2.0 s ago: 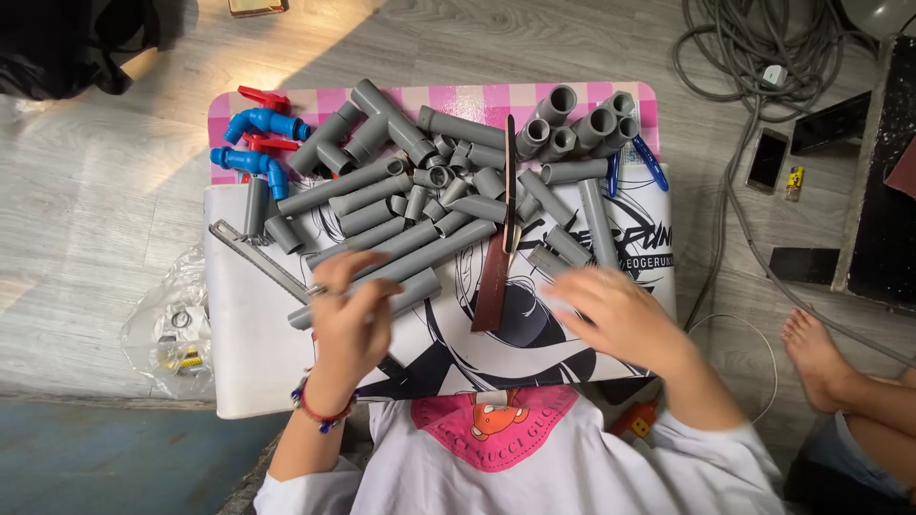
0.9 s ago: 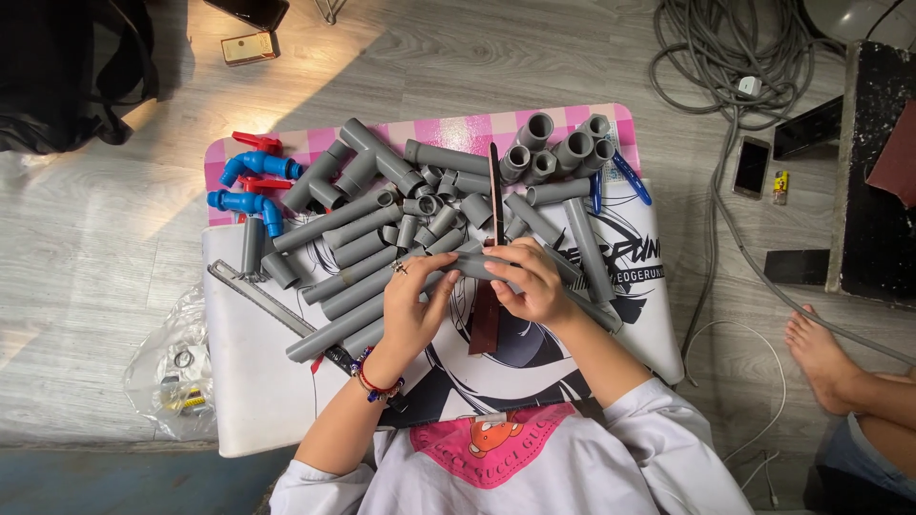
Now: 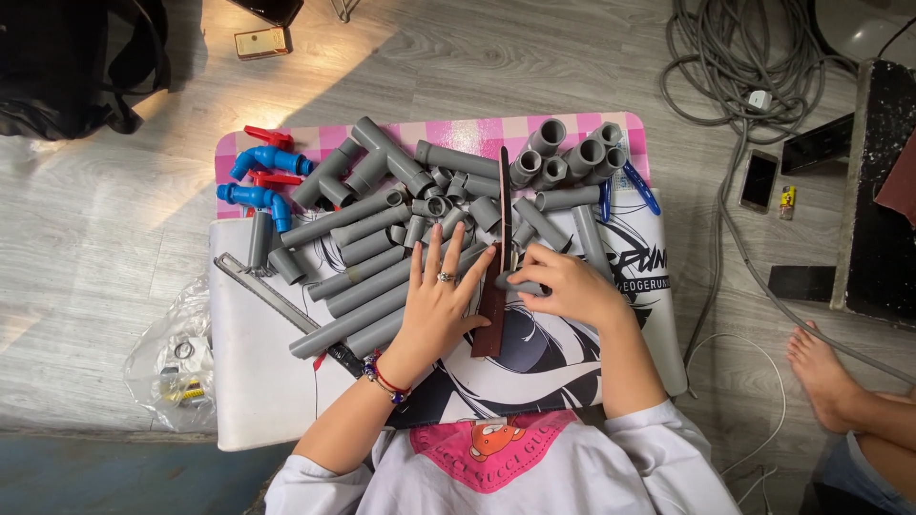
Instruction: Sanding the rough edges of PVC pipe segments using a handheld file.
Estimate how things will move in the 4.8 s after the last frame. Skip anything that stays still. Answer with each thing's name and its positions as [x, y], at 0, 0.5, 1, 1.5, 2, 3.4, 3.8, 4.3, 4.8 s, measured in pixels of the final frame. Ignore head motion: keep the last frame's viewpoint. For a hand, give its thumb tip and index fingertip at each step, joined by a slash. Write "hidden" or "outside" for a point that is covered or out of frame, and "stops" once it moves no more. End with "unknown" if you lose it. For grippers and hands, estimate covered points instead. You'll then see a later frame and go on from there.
short gray PVC pipe segment: [521, 285] [515, 292] [514, 290] [522, 298] [515, 291] [512, 300] [502, 294] [510, 302] [510, 305]
left hand: [481, 324]/[494, 246] [480, 325]/[491, 243] [481, 326]/[492, 245] [481, 321]/[490, 239] [480, 323]/[488, 243] [479, 324]/[490, 245] [508, 305]/[497, 252] [507, 322]/[504, 265] [508, 327]/[501, 260]
right hand: [526, 292]/[522, 283] [517, 303]/[515, 293] [517, 297]/[514, 291] [518, 306]/[514, 299] [511, 296]/[509, 288] [505, 309]/[502, 300] [500, 296]/[492, 282] [507, 299]/[504, 290] [507, 304]/[504, 294]

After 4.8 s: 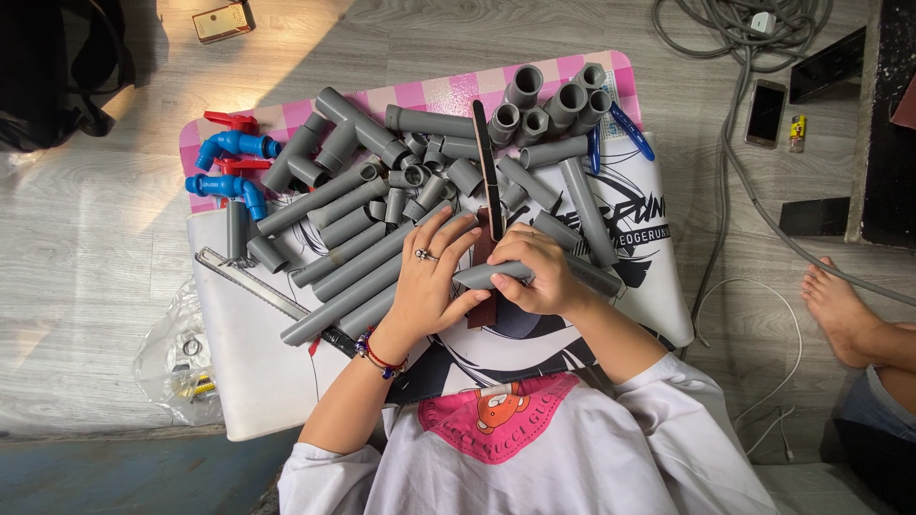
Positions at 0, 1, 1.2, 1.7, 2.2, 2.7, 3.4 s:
short gray PVC pipe segment: [492, 275] [495, 269] [493, 271] [577, 302] [608, 319] [483, 277] [483, 277]
left hand: [494, 298]/[483, 228] [494, 282]/[478, 243] [495, 282]/[474, 248] [480, 288]/[472, 291] [417, 230]/[390, 199] [514, 363]/[509, 302] [491, 365]/[487, 307]
right hand: [491, 274]/[488, 264] [491, 269]/[491, 256] [490, 270]/[490, 257] [573, 307]/[580, 295] [596, 326]/[604, 307] [742, 339]/[747, 317] [669, 341]/[667, 340]

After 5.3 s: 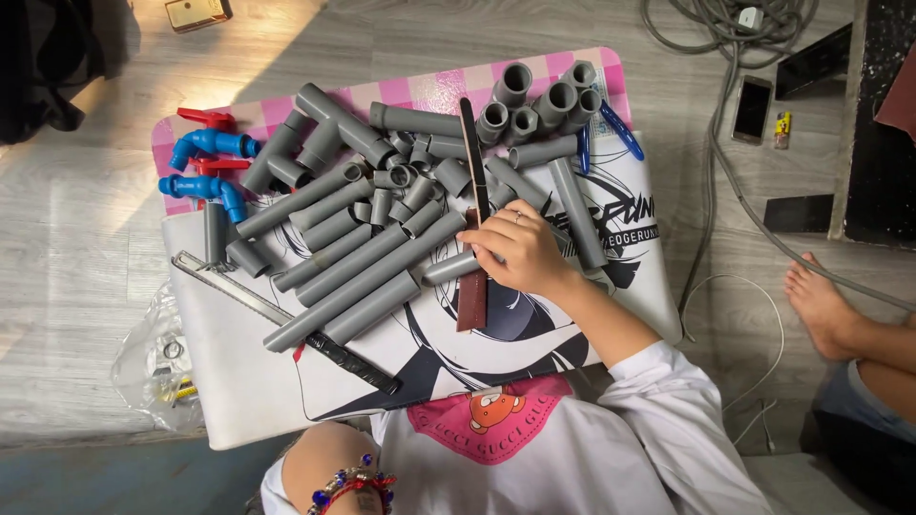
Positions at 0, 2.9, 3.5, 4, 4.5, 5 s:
right hand: [474, 241]/[462, 240] [458, 248]/[445, 247] stops

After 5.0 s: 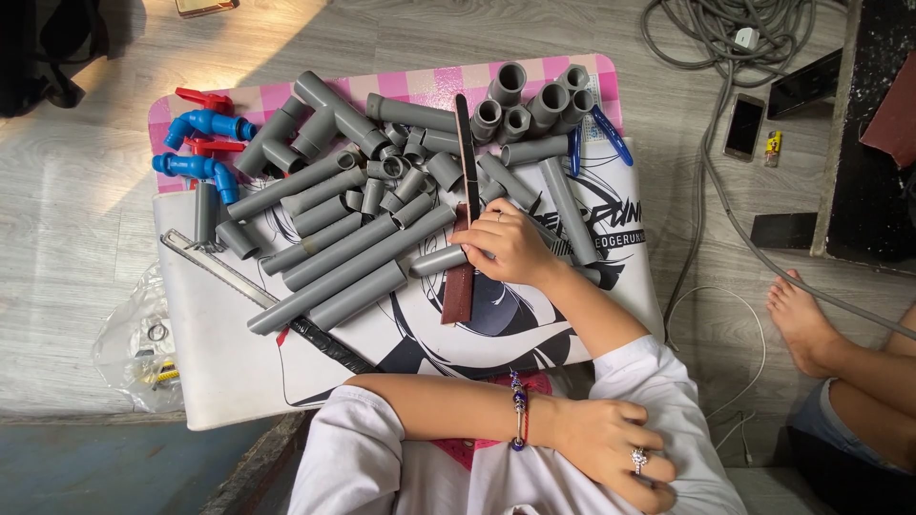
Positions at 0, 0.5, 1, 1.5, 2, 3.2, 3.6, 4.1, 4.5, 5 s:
short gray PVC pipe segment: [438, 260] [438, 260] [459, 257] [477, 254] [480, 260] [481, 241] [483, 245] [488, 243] stops
left hand: [662, 476]/[665, 488] [519, 329]/[514, 322] [465, 271]/[458, 236] [460, 297]/[474, 219] [459, 302]/[469, 215] [484, 291]/[457, 219] [481, 286]/[448, 217] [478, 281]/[445, 215] [474, 279]/[453, 226] [470, 278]/[449, 224]
right hand: [469, 242]/[454, 242] [480, 220]/[469, 217] [455, 264]/[463, 242] [472, 266]/[479, 240] [484, 270]/[482, 249] [488, 250]/[496, 232] [492, 251]/[495, 233] [501, 248]/[505, 229] stops

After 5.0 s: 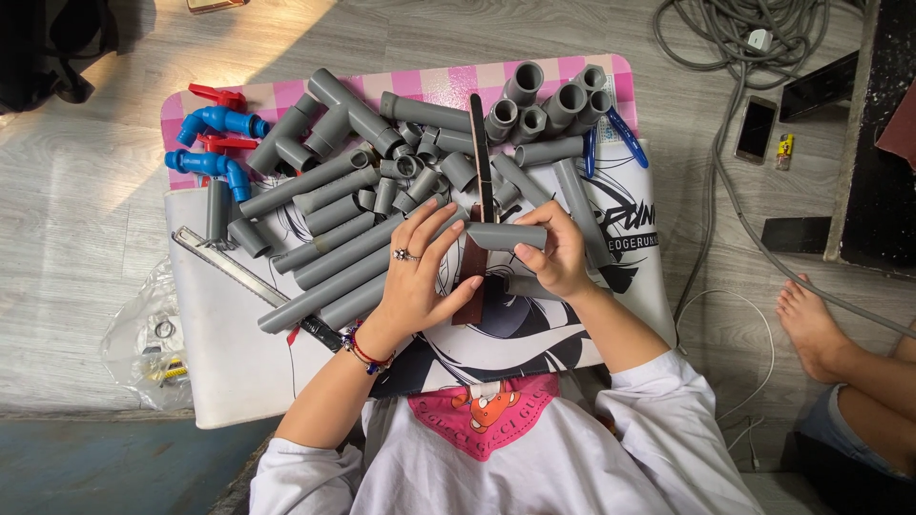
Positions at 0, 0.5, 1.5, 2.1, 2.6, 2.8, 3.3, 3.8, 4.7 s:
short gray PVC pipe segment: [507, 236] [506, 237] [493, 249] [493, 247] [492, 251] [491, 251] [490, 249] [490, 252] [591, 120]
left hand: [483, 274]/[465, 219] [482, 273]/[465, 219] [474, 277]/[457, 218] [469, 272]/[455, 219] [464, 273]/[459, 232] [459, 271]/[454, 234] [457, 269]/[453, 237] [459, 270]/[454, 237] [547, 325]/[549, 276]
right hand: [515, 244]/[519, 226] [518, 245]/[520, 226] [488, 261]/[508, 238] [489, 260]/[508, 236] [487, 262]/[504, 237] [487, 263]/[505, 237] [488, 261]/[505, 235] [487, 264]/[502, 237] [584, 142]/[615, 123]

